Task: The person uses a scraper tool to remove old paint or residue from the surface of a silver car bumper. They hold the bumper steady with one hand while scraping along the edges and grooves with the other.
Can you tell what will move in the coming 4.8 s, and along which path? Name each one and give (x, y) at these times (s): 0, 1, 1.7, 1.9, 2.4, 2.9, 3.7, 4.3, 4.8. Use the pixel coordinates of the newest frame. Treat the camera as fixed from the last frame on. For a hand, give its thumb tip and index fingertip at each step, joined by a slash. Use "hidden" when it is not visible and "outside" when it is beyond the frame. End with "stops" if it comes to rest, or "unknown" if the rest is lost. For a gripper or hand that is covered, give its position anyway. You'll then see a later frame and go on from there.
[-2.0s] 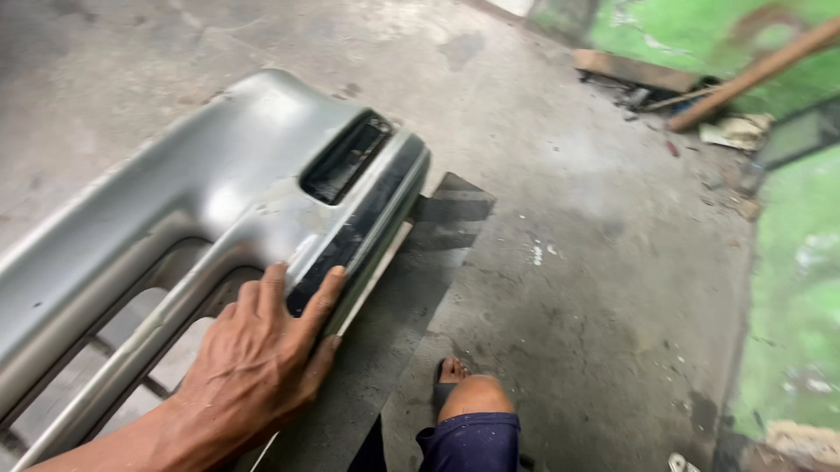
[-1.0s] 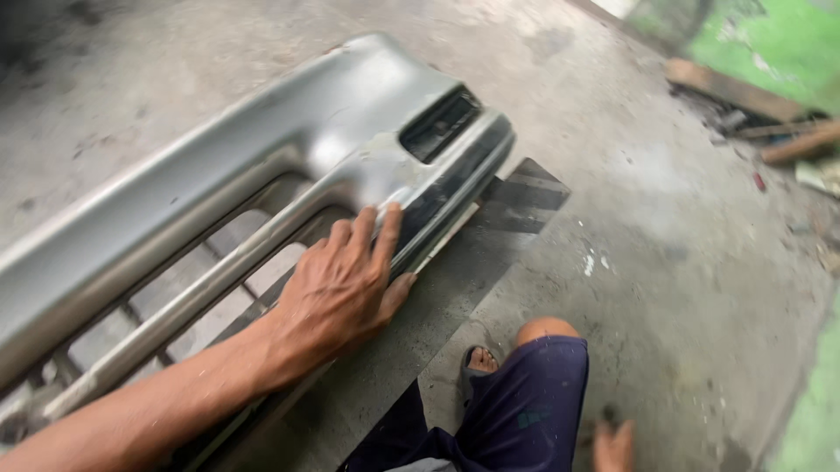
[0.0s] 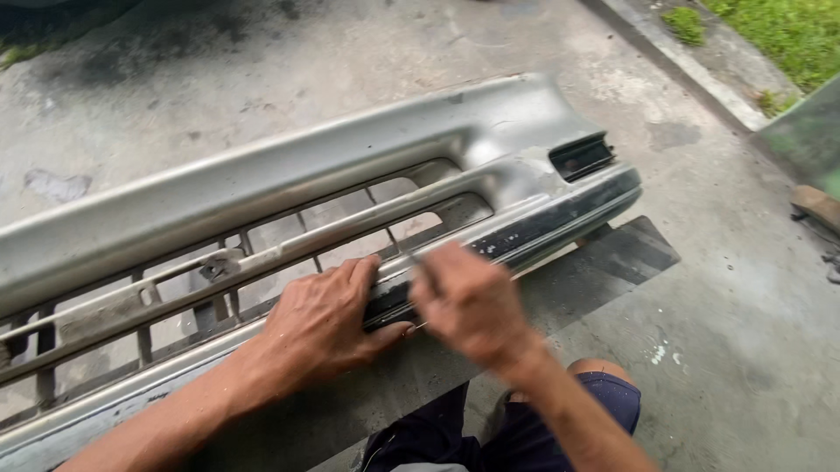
scraper with green handle: (449, 291) (484, 294) (417, 312) (528, 256) (436, 303) (459, 309) (634, 211) (626, 211) (617, 200)
left hand: (403, 332)/(375, 267) (418, 329)/(379, 265) (376, 336)/(370, 250) (387, 333)/(378, 255) (384, 335)/(388, 264) (401, 323)/(404, 252) stops
right hand: (411, 276)/(420, 282) (456, 275)/(461, 288) (393, 311)/(412, 300) (504, 241)/(488, 197) (414, 287)/(416, 300) (434, 281)/(448, 294) (621, 175)/(620, 186) (602, 179)/(596, 179) (580, 173)/(579, 177)

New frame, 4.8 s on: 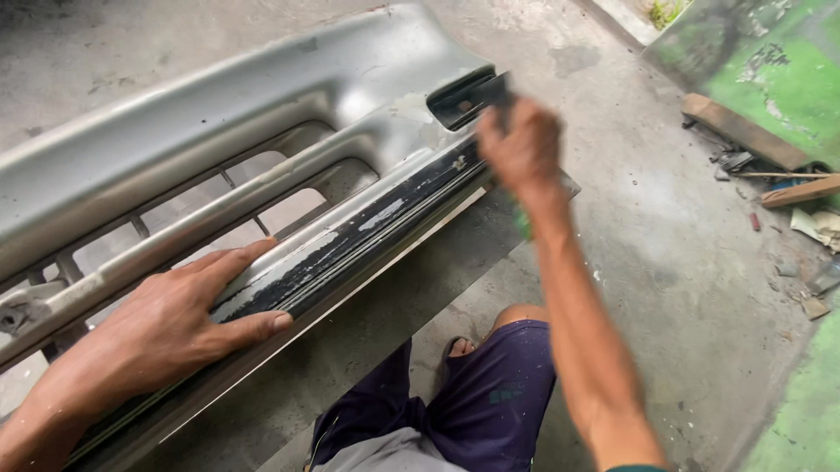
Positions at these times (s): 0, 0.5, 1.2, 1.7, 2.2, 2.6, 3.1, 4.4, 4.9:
scraper with green handle: (508, 147) (591, 325) (612, 381) (612, 382) (634, 386) (631, 389) (630, 386) (590, 351) (527, 312)
left hand: (286, 321)/(281, 243) (336, 293)/(299, 220) (388, 412)/(319, 371) (549, 325)/(548, 272) (512, 327)/(461, 296) (534, 311)/(520, 256) (602, 273)/(618, 221) (502, 301)/(524, 258) (338, 295)/(315, 216)
right hand: (466, 122)/(467, 126) (581, 273)/(567, 267) (621, 334)/(609, 317) (624, 337)/(603, 340) (646, 343)/(624, 349) (642, 343)/(614, 349) (642, 342)/(616, 346) (607, 304)/(576, 300) (534, 271)/(516, 270)

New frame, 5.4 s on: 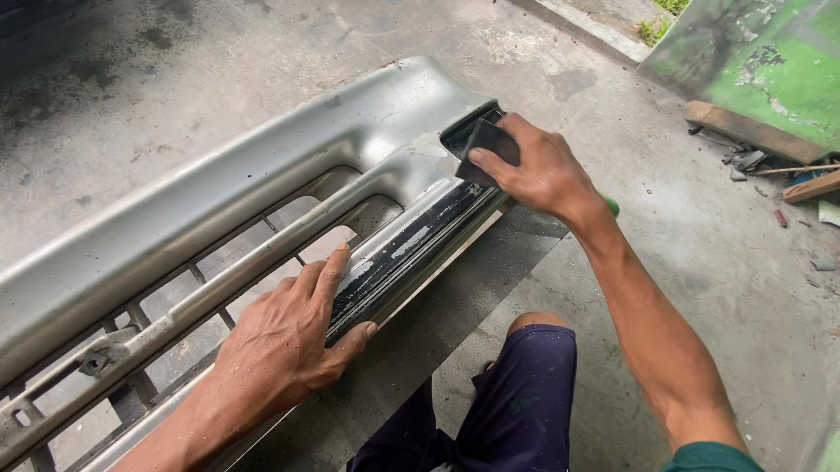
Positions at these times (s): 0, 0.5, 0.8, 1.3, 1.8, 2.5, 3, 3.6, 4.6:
scraper with green handle: (532, 177) (521, 156) (525, 159) (504, 157) (498, 161) (488, 158) (527, 163) (501, 164) (443, 158)
left hand: (374, 330)/(346, 247) (372, 330)/(345, 251) (375, 328)/(347, 247) (377, 329)/(345, 246) (375, 330)/(348, 250) (377, 330)/(352, 250) (378, 330)/(357, 253) (379, 329)/(362, 263) (380, 323)/(365, 263)
right hand: (476, 156)/(487, 142) (441, 144)/(469, 150) (445, 144)/(475, 155) (430, 143)/(465, 159) (425, 144)/(448, 137) (412, 142)/(438, 145) (444, 146)/(468, 151) (424, 146)/(454, 155) (392, 156)/(405, 149)

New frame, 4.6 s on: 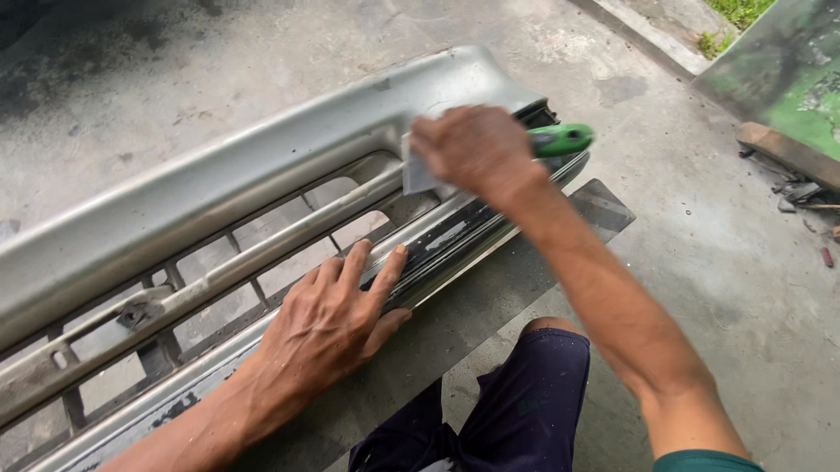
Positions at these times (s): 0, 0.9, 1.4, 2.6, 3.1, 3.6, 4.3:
scraper with green handle: (488, 151) (455, 166) (451, 167) (484, 150) (274, 233) (385, 180) (343, 203)
left hand: (405, 309)/(399, 248) (405, 310)/(399, 251) (407, 309)/(396, 253) (409, 307)/(390, 259) (365, 321)/(371, 320) (378, 300)/(389, 283) (378, 304)/(387, 290)
right hand: (436, 143)/(450, 137) (384, 169)/(390, 156) (372, 173)/(364, 148) (397, 153)/(419, 138) (199, 269)/(211, 254) (311, 200)/(324, 197) (269, 227)/(273, 218)

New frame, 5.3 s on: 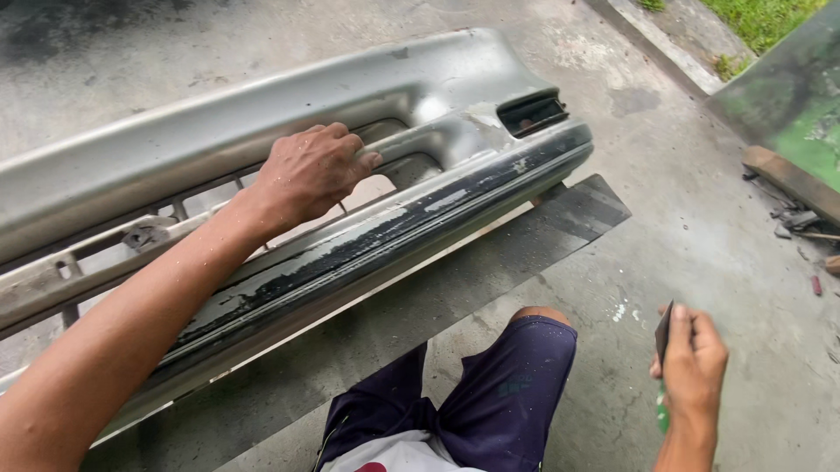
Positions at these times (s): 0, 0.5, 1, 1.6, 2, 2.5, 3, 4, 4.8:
scraper with green handle: (665, 364) (654, 372) (644, 345) (602, 241) (584, 139) (555, 102) (554, 113) (548, 101) (529, 84)
left hand: (379, 155)/(351, 167) (386, 195)/(391, 168) (504, 216)/(522, 167) (383, 258)/(385, 206) (320, 256)/(310, 227) (320, 255)/(305, 231) (314, 259)/(301, 232) (316, 259)/(302, 232) (322, 255)/(310, 227)
right hand: (676, 308)/(661, 318) (700, 322)/(669, 335) (666, 304)/(666, 295) (592, 211)/(602, 193) (554, 94)/(557, 110) (502, 83)/(526, 103) (505, 94)/(525, 109) (508, 79)/(522, 104) (478, 54)/(496, 76)

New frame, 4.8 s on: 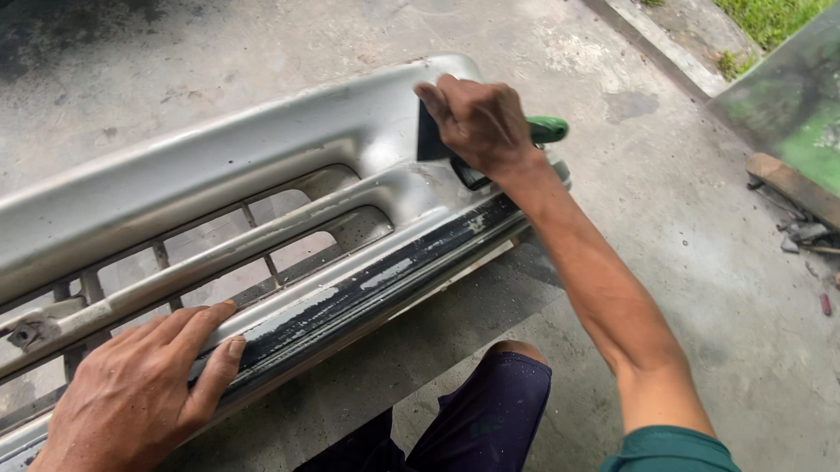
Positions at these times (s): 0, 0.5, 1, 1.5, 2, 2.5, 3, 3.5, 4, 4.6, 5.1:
scraper with green handle: (483, 130) (484, 131) (468, 127) (469, 127) (484, 139) (475, 125) (487, 142) (491, 147) (459, 129) (461, 134) (485, 162)
left hand: (237, 347)/(229, 307) (241, 351)/(232, 302) (243, 349)/(233, 302) (244, 350)/(232, 302) (248, 353)/(236, 300) (249, 350)/(236, 298) (251, 351)/(235, 298) (256, 354)/(236, 295) (260, 364)/(233, 299) stops
right hand: (420, 100)/(447, 119) (414, 105)/(446, 126) (398, 102)/(433, 121) (406, 98)/(438, 121) (416, 121)/(447, 139) (416, 97)/(446, 125) (425, 115)/(454, 140) (431, 118)/(459, 142) (382, 106)/(420, 126) (380, 113)/(424, 125) (402, 144)/(444, 155)

